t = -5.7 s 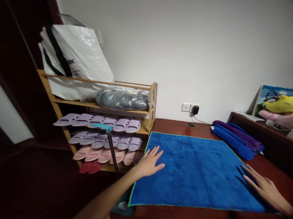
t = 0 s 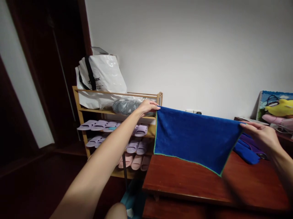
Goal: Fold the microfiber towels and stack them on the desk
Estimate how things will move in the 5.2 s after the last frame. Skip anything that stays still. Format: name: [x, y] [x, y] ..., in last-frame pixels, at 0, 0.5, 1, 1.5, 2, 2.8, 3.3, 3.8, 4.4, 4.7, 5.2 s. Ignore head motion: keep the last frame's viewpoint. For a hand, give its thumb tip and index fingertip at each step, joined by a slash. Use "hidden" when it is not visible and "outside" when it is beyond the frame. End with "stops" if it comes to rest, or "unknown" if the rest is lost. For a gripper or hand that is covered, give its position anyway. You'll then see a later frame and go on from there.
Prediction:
blue towel with green trim: [195, 137] [196, 135] [201, 151] [197, 172] [185, 162] [183, 161] [183, 161] [183, 161] [186, 150] [186, 151] [183, 139]
left hand: [161, 109]/[160, 107] [155, 104]/[152, 105] [135, 113]/[134, 117] [148, 131]/[146, 139] [160, 140]/[159, 137] [171, 146]/[171, 140] [172, 163]/[171, 152] [172, 171]/[171, 157] [174, 164]/[172, 153] [178, 157]/[173, 148] [176, 143]/[173, 138]
right hand: [242, 122]/[242, 123] [250, 119]/[250, 118] unknown

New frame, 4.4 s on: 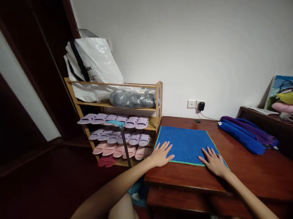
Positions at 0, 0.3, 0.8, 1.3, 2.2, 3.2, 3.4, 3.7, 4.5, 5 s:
blue towel with green trim: [188, 144] [187, 145] [184, 132] [182, 127] stops
plain blue microfiber towel: [241, 137] [241, 137] [241, 137] [241, 137] [241, 137] [231, 144] [228, 153] [224, 157] [206, 170] [205, 169]
left hand: [175, 158]/[173, 147] [179, 150]/[174, 141] [177, 136]/[174, 131] [177, 132]/[173, 127] [175, 129]/[172, 125] [178, 140]/[179, 132] [178, 140]/[179, 133] [178, 144]/[178, 136] [199, 175]/[199, 158] [186, 161]/[186, 151]
right hand: [200, 160]/[203, 150] [193, 151]/[200, 144] unknown

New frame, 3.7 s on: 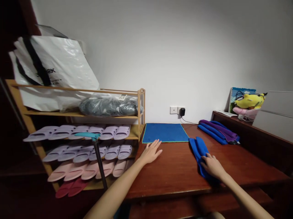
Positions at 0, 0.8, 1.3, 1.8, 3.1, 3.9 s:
plain blue microfiber towel: [203, 157] [187, 172] [186, 171] [182, 169] [192, 174] [189, 164]
left hand: [161, 151]/[162, 142] [181, 179]/[181, 162] [169, 168]/[170, 157] [166, 163]/[167, 154] [149, 182]/[154, 165] [159, 164]/[158, 153]
right hand: [201, 163]/[201, 159] [198, 171]/[196, 166] [171, 184]/[173, 185] [176, 177]/[178, 181] [214, 175]/[211, 162] [216, 168]/[212, 160]

